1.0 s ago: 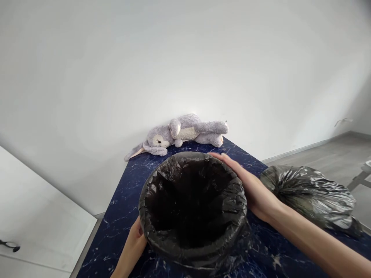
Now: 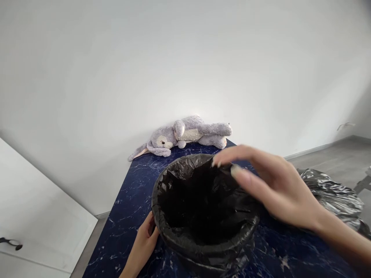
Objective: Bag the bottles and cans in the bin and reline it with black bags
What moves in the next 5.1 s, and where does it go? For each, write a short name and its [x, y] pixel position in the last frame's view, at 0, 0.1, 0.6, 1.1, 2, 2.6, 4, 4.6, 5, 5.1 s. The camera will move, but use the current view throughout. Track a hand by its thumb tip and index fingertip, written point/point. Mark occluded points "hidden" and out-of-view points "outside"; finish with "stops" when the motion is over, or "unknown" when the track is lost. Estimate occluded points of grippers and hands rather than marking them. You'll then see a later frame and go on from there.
small bin lined with a black bag: [202, 213] [201, 212] [201, 209] [202, 184] [242, 151] [248, 145] stops
right hand: [228, 172]/[219, 166] [214, 239]/[211, 220] [191, 245]/[221, 247] [191, 191]/[209, 193] [236, 145]/[244, 144] [218, 210]/[208, 188] [204, 197]/[199, 188] [206, 197]/[199, 189] stops

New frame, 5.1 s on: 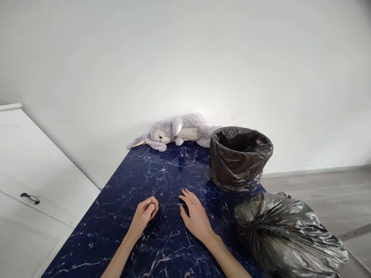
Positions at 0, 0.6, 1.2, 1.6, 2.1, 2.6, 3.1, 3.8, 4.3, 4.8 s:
filled black garbage bag: [289, 235] [289, 235] [289, 235] [289, 235] [289, 235] [289, 235] [243, 224] [211, 221] [212, 234] [200, 234]
left hand: [156, 205]/[155, 212] [159, 207]/[158, 213] [160, 209]/[161, 217] [163, 204]/[161, 213] [164, 203]/[163, 211] [163, 203]/[162, 213] [164, 204]/[162, 213] [164, 227]/[170, 205] [171, 242]/[174, 212] [164, 219]/[168, 202]
right hand: [182, 206]/[178, 196] [182, 208]/[177, 199] [182, 210]/[177, 201] [181, 230]/[180, 211] outside/[252, 246] [355, 265]/[364, 238] [286, 262]/[296, 228] outside/[252, 240] [259, 272]/[250, 237] unknown

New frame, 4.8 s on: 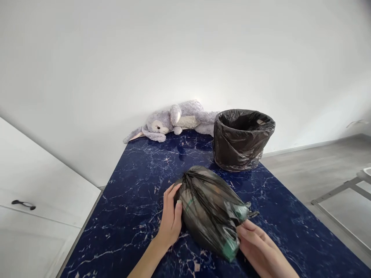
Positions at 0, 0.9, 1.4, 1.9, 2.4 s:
filled black garbage bag: [212, 211] [195, 220] [197, 202] [185, 193] [183, 188]
left hand: [178, 202]/[179, 187] [160, 187]/[167, 178] [198, 192]/[189, 191] [172, 169]/[170, 178] [160, 161]/[155, 170]

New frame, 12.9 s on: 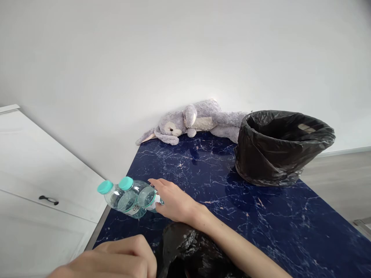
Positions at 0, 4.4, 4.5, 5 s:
right hand: [157, 204]/[147, 182] [235, 265]/[233, 266] [238, 273]/[234, 267] unknown

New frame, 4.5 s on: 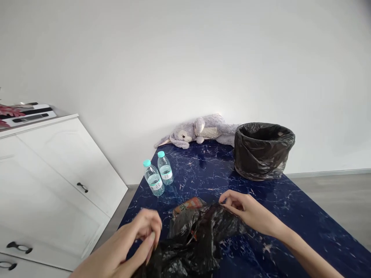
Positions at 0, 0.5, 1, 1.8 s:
filled black garbage bag: [193, 239] [200, 261] [192, 277] [179, 270]
orange soda can: hidden [202, 238] [190, 222] outside
left hand: [153, 231]/[155, 236] [178, 217]/[182, 221] [172, 212]/[177, 203] [172, 217]/[174, 213]
right hand: [221, 202]/[221, 206] [257, 207]/[251, 200] [212, 248]/[198, 242] outside/[200, 249]

